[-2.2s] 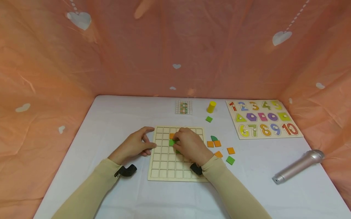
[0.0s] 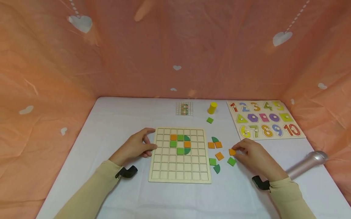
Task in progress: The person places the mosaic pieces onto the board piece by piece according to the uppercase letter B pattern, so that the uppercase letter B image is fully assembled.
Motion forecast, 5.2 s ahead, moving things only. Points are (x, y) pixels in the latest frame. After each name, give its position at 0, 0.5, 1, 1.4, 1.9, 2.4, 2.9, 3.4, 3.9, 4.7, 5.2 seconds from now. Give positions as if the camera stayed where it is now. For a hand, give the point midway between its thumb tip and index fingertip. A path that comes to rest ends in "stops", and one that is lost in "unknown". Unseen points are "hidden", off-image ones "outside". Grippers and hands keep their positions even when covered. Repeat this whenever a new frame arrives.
orange square tile: (232, 152) (215, 143) (180, 143) (173, 150) stops
green square tile: (231, 162) (231, 162) (231, 162) (231, 162) (231, 162) (231, 162) (231, 162) (231, 162) (231, 161) (231, 160) (221, 155)
right hand: (231, 153) (214, 145) (180, 145) (173, 151) (172, 152) (172, 152) (172, 153) (176, 149) (212, 150) (230, 164) (219, 156)

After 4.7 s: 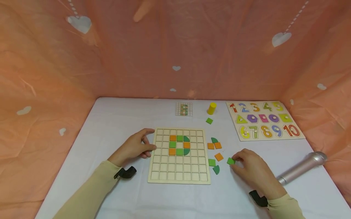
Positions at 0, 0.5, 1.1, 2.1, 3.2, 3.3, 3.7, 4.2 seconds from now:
green square tile: (231, 161) (220, 156) (183, 154) (171, 159) stops
right hand: (230, 165) (219, 157) (183, 155) (171, 160) (198, 146) (206, 146) (216, 146) (217, 147)

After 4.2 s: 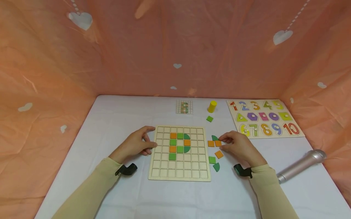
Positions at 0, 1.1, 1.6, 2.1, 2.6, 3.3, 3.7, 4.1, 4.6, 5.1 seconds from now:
orange square tile: (218, 144) (192, 144) (180, 156) stops
right hand: (217, 144) (192, 145) (180, 157) (180, 158) (180, 158) (185, 151) (203, 138) (212, 138) (212, 138) (205, 138)

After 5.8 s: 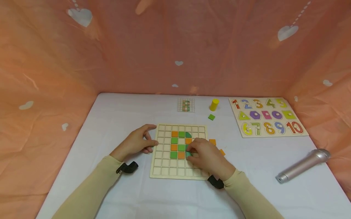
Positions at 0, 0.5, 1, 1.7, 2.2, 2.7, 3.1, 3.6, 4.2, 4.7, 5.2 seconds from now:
orange square tile: (213, 142) (213, 142) (213, 142) hidden hidden (213, 142) (213, 142) (209, 141) (178, 155) (173, 162) (173, 163)
right hand: (186, 156) (185, 157) (187, 157) (191, 151) (198, 144) (211, 143) (212, 143) (208, 143) (178, 157) (174, 163) (174, 164)

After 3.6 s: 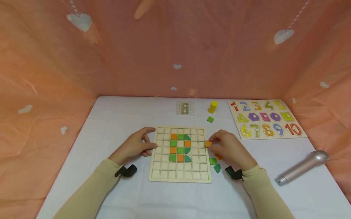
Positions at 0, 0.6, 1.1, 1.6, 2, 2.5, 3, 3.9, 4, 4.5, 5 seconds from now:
orange square tile: (208, 144) (177, 158) (172, 165) stops
green square tile: (210, 120) (210, 120) (210, 120) (210, 120) (210, 120) (210, 120) (210, 120) (210, 119) (210, 119) (210, 122) (192, 140)
right hand: (207, 145) (177, 160) (173, 166) (173, 167) (173, 167) (181, 161) (209, 154) (209, 121) (209, 121) (209, 123) (191, 141)

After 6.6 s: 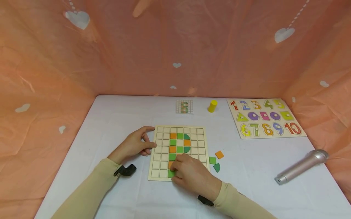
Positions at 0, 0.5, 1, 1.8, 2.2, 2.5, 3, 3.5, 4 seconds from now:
orange square tile: (219, 155) (219, 155) (219, 155) (219, 155) (220, 154) (220, 153) (193, 157) (180, 173) (179, 174)
right hand: (171, 175) (177, 168) (203, 164) (220, 159) (219, 157) (220, 156) (195, 159) (181, 175) (179, 176)

